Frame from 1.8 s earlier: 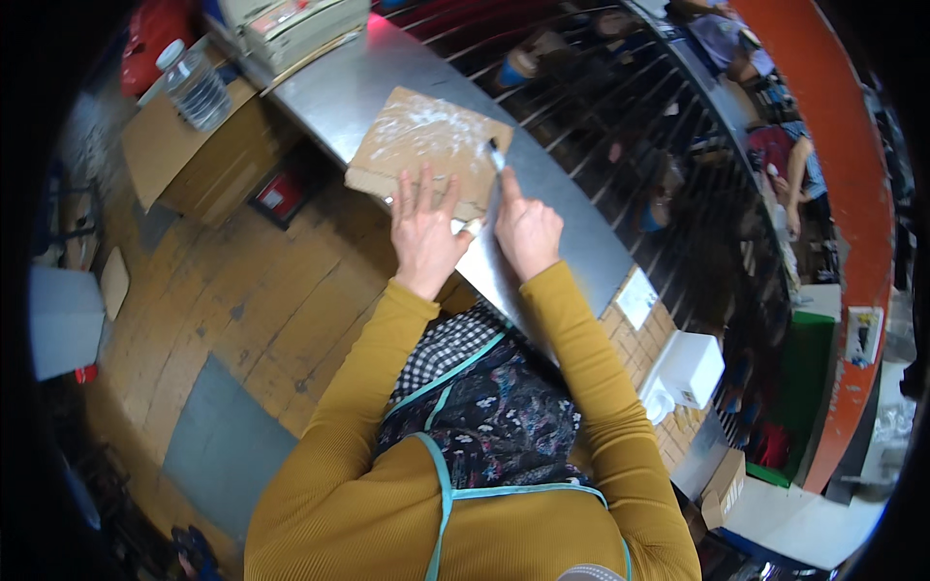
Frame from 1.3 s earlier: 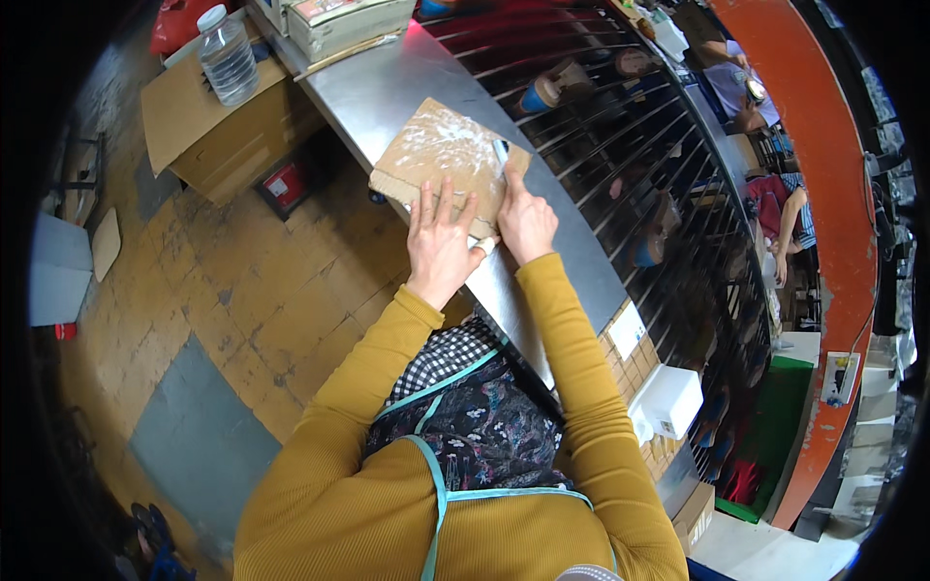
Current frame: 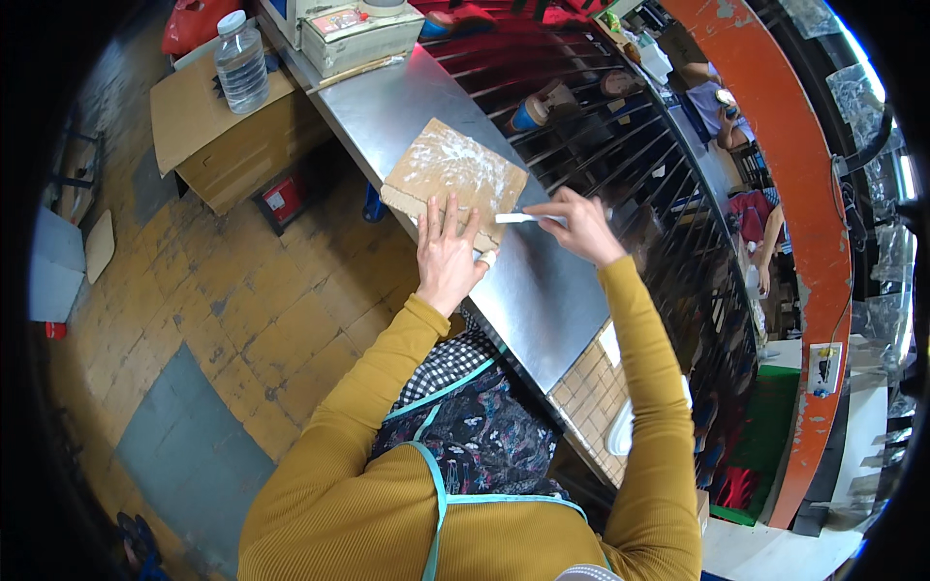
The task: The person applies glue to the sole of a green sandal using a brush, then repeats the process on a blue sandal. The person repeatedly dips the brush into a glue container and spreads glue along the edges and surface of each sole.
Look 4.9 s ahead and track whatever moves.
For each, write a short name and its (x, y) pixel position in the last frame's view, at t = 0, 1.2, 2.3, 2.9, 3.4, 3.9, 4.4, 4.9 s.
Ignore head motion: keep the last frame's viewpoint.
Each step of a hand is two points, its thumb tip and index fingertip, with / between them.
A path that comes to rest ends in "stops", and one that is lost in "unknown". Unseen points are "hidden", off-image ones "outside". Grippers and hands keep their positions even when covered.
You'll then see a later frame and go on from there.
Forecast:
white toothbrush-style glue brush: (532, 218) (609, 320) (623, 381) (647, 380) (632, 370) (616, 360) (608, 377) (620, 390)
glue-smeared cardboard piece: (453, 182) (404, 114) (412, 109) stops
left hand: (494, 253)/(473, 210) (404, 169)/(398, 134) (609, 371)/(602, 372) (631, 373)/(631, 365) (640, 377)/(636, 376) (624, 352)/(622, 353) (622, 254)/(623, 245) (613, 353)/(618, 344)
right hand: (545, 225)/(529, 215) (611, 333)/(597, 321) (625, 395)/(626, 389) (641, 392)/(633, 380) (625, 388)/(621, 380) (611, 378)/(603, 370) (603, 387)/(594, 377) (618, 400)/(609, 385)

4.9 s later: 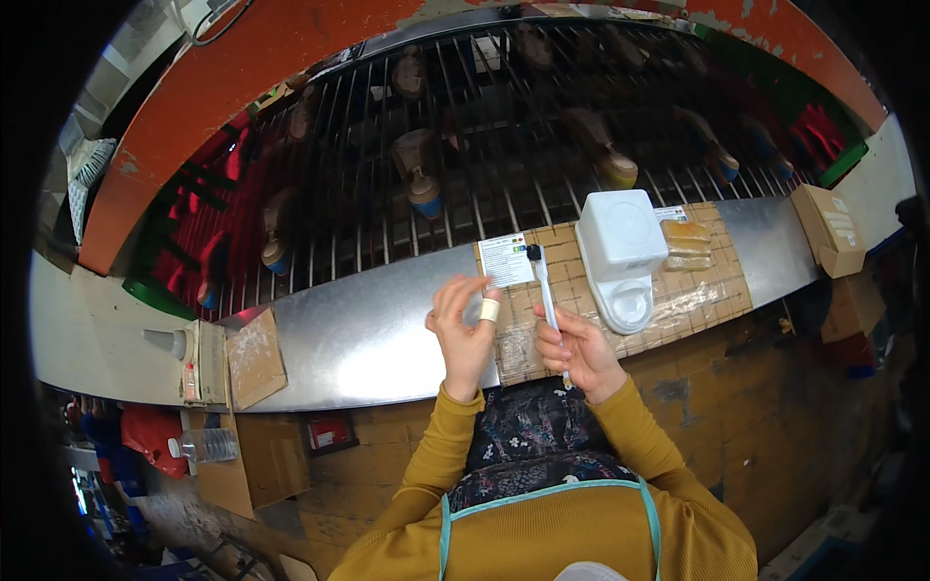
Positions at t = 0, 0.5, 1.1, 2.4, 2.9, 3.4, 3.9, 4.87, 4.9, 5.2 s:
white toothbrush-style glue brush: (548, 298) (662, 245) hidden (641, 134) (676, 150) (699, 316) (661, 307) stops
brown-strapped sandal on a green last: (602, 150) (602, 150) (602, 150) (593, 154) (568, 183) (509, 375) (466, 322) (420, 348) stops
left hand: (493, 294)/(489, 280) (491, 300)/(496, 311) (461, 299)/(439, 275) (488, 312)/(483, 320) (457, 298)/(504, 263) (492, 403)/(510, 323) (449, 339)/(467, 305) (419, 412)/(366, 304) (410, 424)/(349, 306) (431, 418)/(353, 313)
right hand: (558, 306)/(532, 311) (669, 255)/(648, 271) (601, 147)/(614, 132) (611, 146)/(630, 134) (664, 166)/(654, 170) (689, 324)/(682, 326) (668, 311)/(672, 309) (667, 321)/(667, 316) stops

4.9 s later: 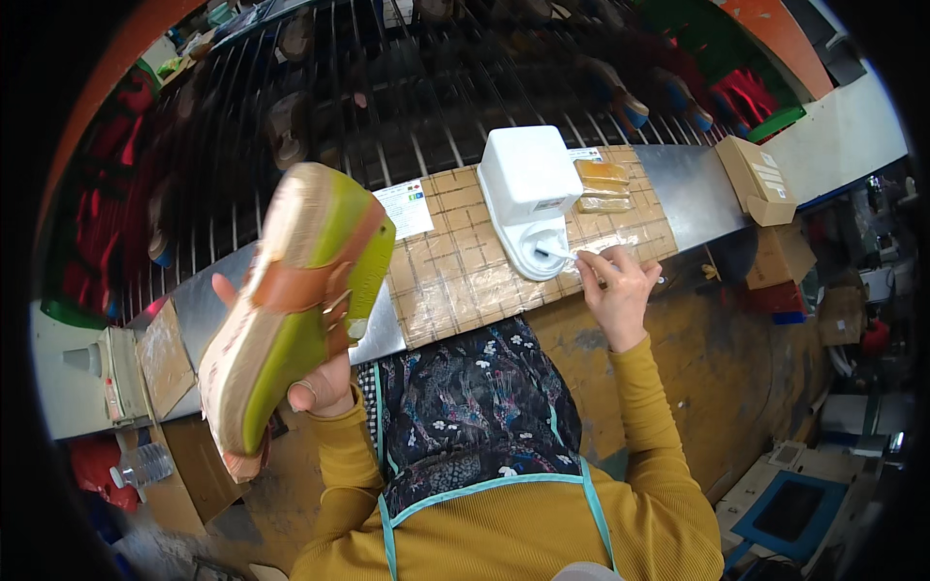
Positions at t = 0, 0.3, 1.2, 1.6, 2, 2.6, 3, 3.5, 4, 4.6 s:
white toothbrush-style glue brush: (573, 256) (572, 251) (563, 248) (455, 237) (465, 195) (479, 209) (480, 235) (480, 210) (488, 204) (454, 271)
brown-strapped sandal on a green last: (299, 309) (288, 311) (438, 296) (430, 307) (420, 310) (421, 315) (422, 319) (422, 319) (420, 308) (402, 309)
left hand: (297, 404)/(227, 274) (317, 394)/(231, 281) (450, 294)/(396, 270) (418, 301)/(390, 283) (421, 301)/(405, 292) (422, 303)/(412, 290) (423, 308)/(409, 293) (430, 309)/(405, 296) (424, 300)/(399, 289) (409, 304)/(380, 297)
right hand: (584, 262)/(583, 257) (580, 256)/(580, 252) (570, 257)/(580, 239) (467, 250)/(468, 228) (475, 207)/(478, 183) (492, 217)/(491, 193) (491, 241)/(487, 218) (495, 225)/(495, 201) (500, 222)/(499, 199) (467, 280)/(465, 260)

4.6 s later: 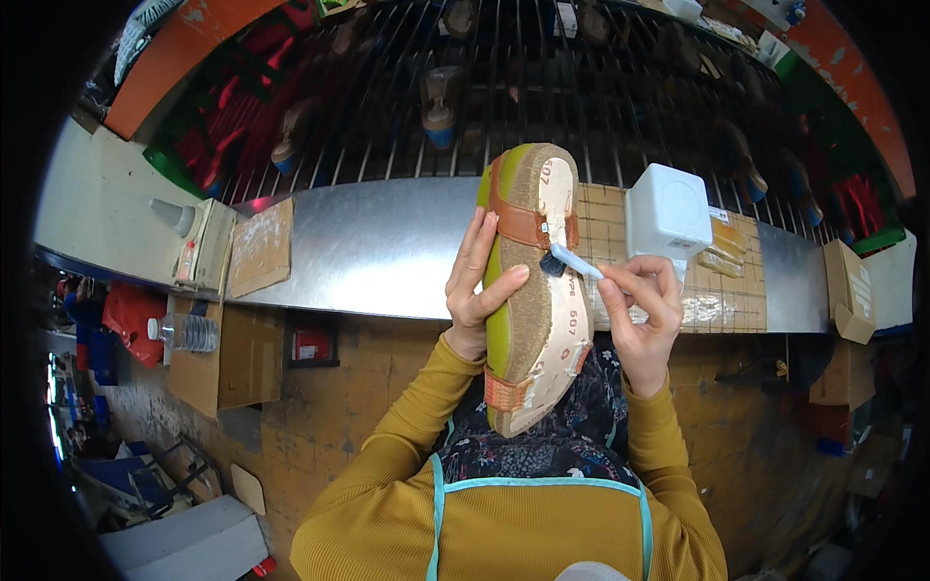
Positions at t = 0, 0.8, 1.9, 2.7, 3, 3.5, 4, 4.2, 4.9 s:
white toothbrush-style glue brush: (591, 272) (592, 292) (590, 331) (637, 328) (685, 306) (662, 317) (611, 326) (605, 313) (602, 310)
brown-strapped sandal on a green last: (535, 288) (530, 282) (527, 269) (519, 274) (541, 275) (541, 261) (532, 258) (525, 256) (521, 252)
left hand: (539, 286)/(525, 268) (531, 274)/(522, 257) (532, 255)/(522, 225) (526, 265)/(500, 229) (551, 272)/(517, 227) (554, 259)/(528, 215) (542, 256)/(533, 217) (536, 255)/(529, 218) (532, 250)/(522, 209)
right hand: (598, 283)/(604, 266) (594, 301)/(599, 280) (586, 340)/(603, 322) (638, 336)/(639, 317) (692, 317)/(696, 315) (672, 322)/(665, 325) (614, 336)/(620, 321) (611, 324)/(617, 309) (607, 316)/(613, 300)

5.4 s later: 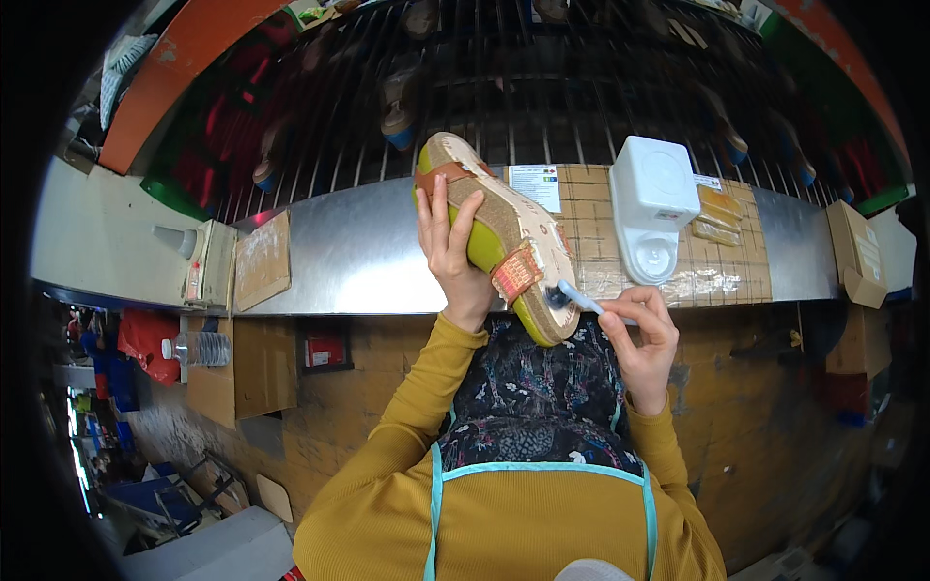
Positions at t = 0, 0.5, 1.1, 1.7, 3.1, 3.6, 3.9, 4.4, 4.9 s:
white toothbrush-style glue brush: (593, 305) (584, 314) (600, 321) (597, 293) (582, 327) (577, 328) (575, 331) (591, 324) (681, 273)
brown-strapped sandal on a green last: (498, 238) (488, 236) (509, 232) (520, 240) (500, 264) (495, 251) (486, 241) (490, 241) (452, 272)
left hand: (505, 229)/(483, 192) (493, 228)/(474, 195) (511, 217)/(472, 176) (537, 234)/(488, 166) (531, 251)/(526, 185) (489, 226)/(497, 167) (495, 226)/(478, 166) (508, 240)/(468, 181) (360, 265)/(413, 214)
right hand: (600, 312)/(604, 301) (594, 319)/(604, 304) (602, 328)/(612, 313) (600, 308)/(614, 287) (579, 331)/(596, 314) (579, 329)/(593, 314) (579, 335)/(589, 319) (596, 324)/(606, 305) (688, 282)/(691, 279)

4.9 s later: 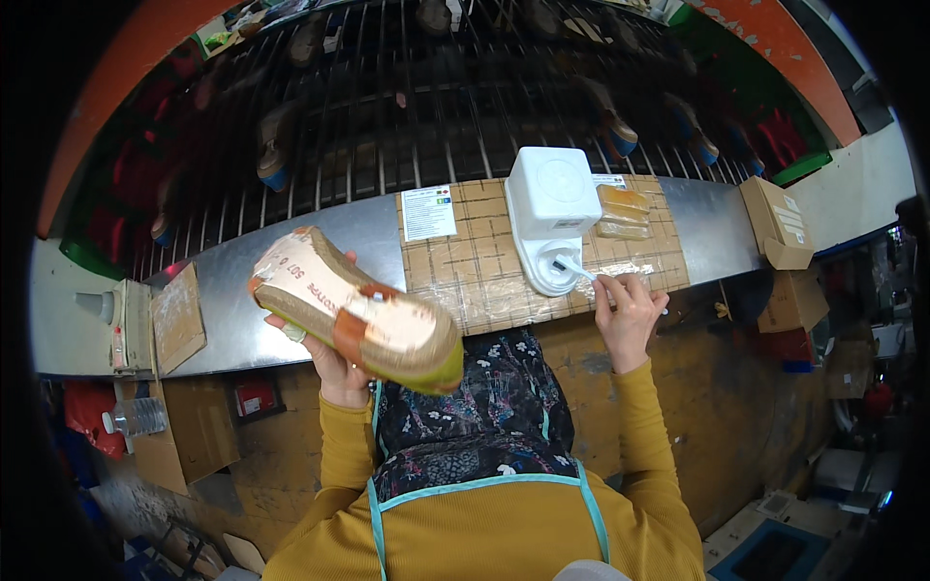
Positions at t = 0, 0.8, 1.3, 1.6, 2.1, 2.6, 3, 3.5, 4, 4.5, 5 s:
white toothbrush-style glue brush: (590, 276) (571, 274) (481, 284) (470, 269) (472, 267) (479, 246) (478, 247) (482, 234) (483, 261) (472, 286) (467, 308)
brown-strapped sandal on a green last: (356, 312) (401, 308) (435, 310) (428, 312) (425, 317) (428, 316) (425, 315) (424, 312) (425, 313) (417, 305) (411, 298)
left hand: (266, 320)/(310, 257) (343, 283)/(391, 261) (413, 316)/(427, 272) (422, 328)/(424, 290) (403, 305)/(429, 272) (406, 286)/(435, 268) (400, 279)/(435, 264) (391, 270)/(438, 263) (393, 262)/(442, 256) (377, 247)/(432, 230) (360, 241)/(417, 226)
right hand: (597, 283)/(601, 281) (575, 281)/(578, 274) (492, 297)/(497, 276) (481, 283)/(485, 264) (481, 274)/(484, 255) (492, 260)/(498, 243) (486, 259)/(489, 239) (486, 246)/(493, 226) (491, 267)/(493, 250) (485, 287)/(484, 273) (478, 310)/(477, 294)

